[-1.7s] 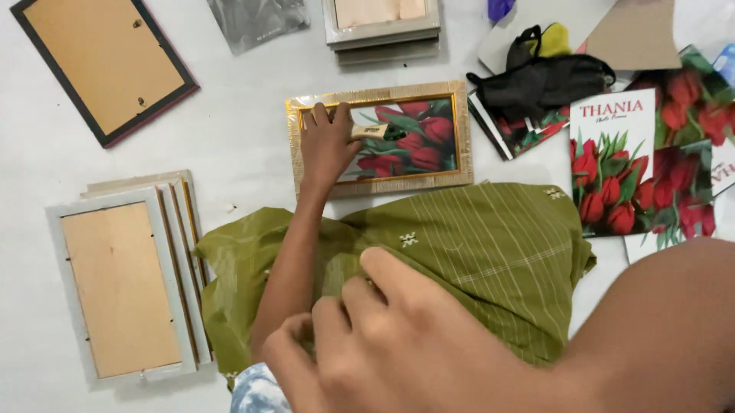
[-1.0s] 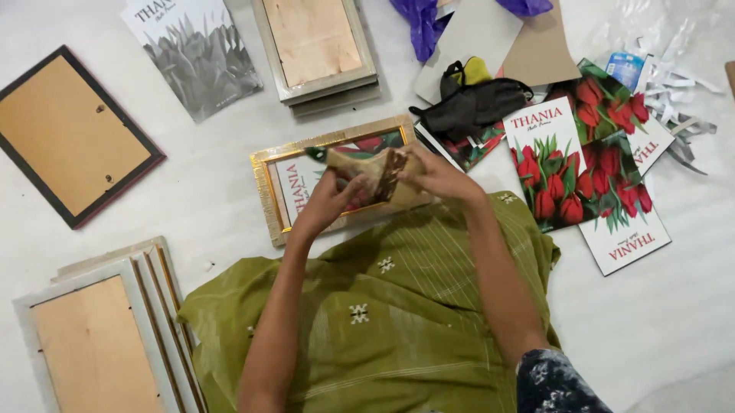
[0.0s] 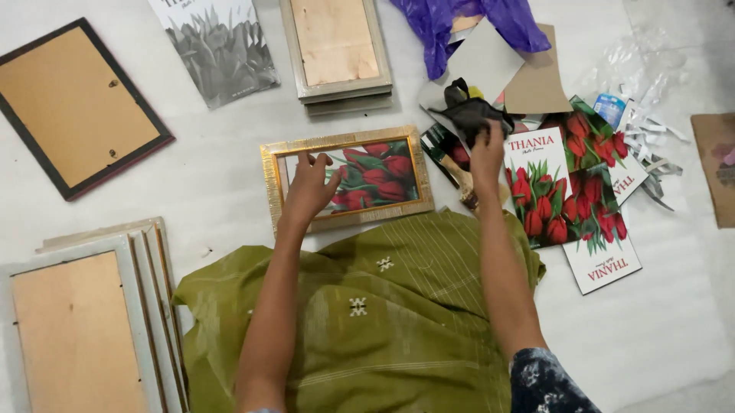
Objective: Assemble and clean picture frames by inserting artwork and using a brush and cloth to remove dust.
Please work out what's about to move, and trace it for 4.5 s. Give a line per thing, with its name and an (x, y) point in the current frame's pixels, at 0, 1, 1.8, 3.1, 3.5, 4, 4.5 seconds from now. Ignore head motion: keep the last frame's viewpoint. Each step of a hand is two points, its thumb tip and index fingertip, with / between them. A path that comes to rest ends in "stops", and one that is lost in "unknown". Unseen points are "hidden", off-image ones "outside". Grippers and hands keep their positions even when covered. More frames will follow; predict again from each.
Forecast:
black cloth face mask: (471, 115) (340, 189) (312, 179) (321, 213) (431, 176) (354, 210) (438, 194)
gold picture frame with tulip print: (347, 181) (347, 181) (347, 181) (347, 181) (363, 180) stops
left hand: (339, 173)/(329, 165) (320, 175)/(299, 170) (250, 140)/(241, 132) (270, 127)/(259, 125) (300, 153)/(279, 150) (301, 180)/(277, 185) (305, 197)/(280, 199)
right hand: (481, 132)/(482, 120) (320, 216)/(319, 205) (281, 200)/(273, 188) (306, 227)/(293, 211) (423, 184)/(425, 161) (345, 233)/(325, 220) (443, 194)/(439, 179)

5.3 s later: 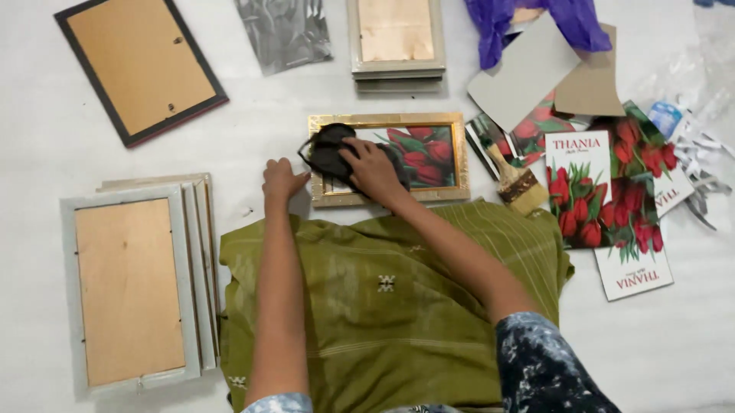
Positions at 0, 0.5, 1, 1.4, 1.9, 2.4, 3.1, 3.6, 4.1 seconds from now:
black cloth face mask: (345, 156) (418, 169) (369, 188) (440, 166) (409, 172) (363, 152) (332, 192) (405, 179) (355, 188)
left hand: (309, 174)/(290, 172) (309, 176)/(288, 175) (306, 179)/(279, 177) (305, 177)/(278, 176) stops
right hand: (360, 169)/(346, 149) (420, 190)/(417, 165) (384, 197)/(377, 180) (438, 183)/(432, 163) (422, 182)/(414, 165) (376, 166)/(365, 144) (354, 205)/(342, 192) (409, 202)/(400, 187) (378, 195)/(362, 181)

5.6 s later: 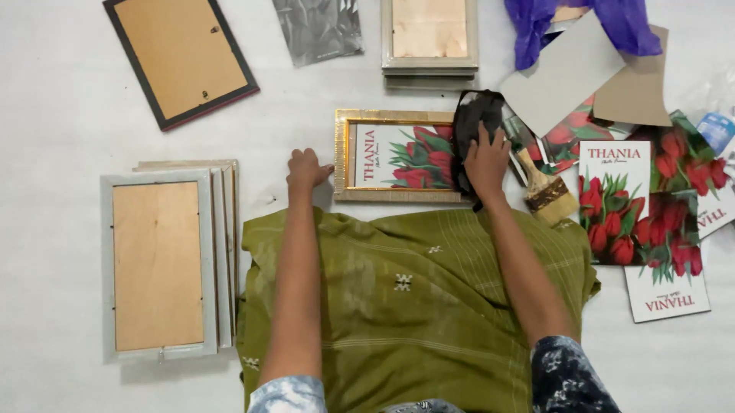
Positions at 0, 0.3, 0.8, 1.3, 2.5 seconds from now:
black cloth face mask: (477, 132) (358, 123) (462, 158) (536, 122) (544, 125)
gold picture frame with tulip print: (412, 156) (412, 156) (412, 156) (412, 156) (411, 173)
left hand: (334, 167)/(312, 161) (330, 167)/(308, 161) (331, 171)/(307, 168) (329, 178)/(305, 173) (353, 159)/(320, 155)
right hand: (472, 140)/(476, 123) (366, 136)/(362, 116) (471, 167)/(471, 151) (552, 140)/(555, 123) (470, 158)/(486, 162)

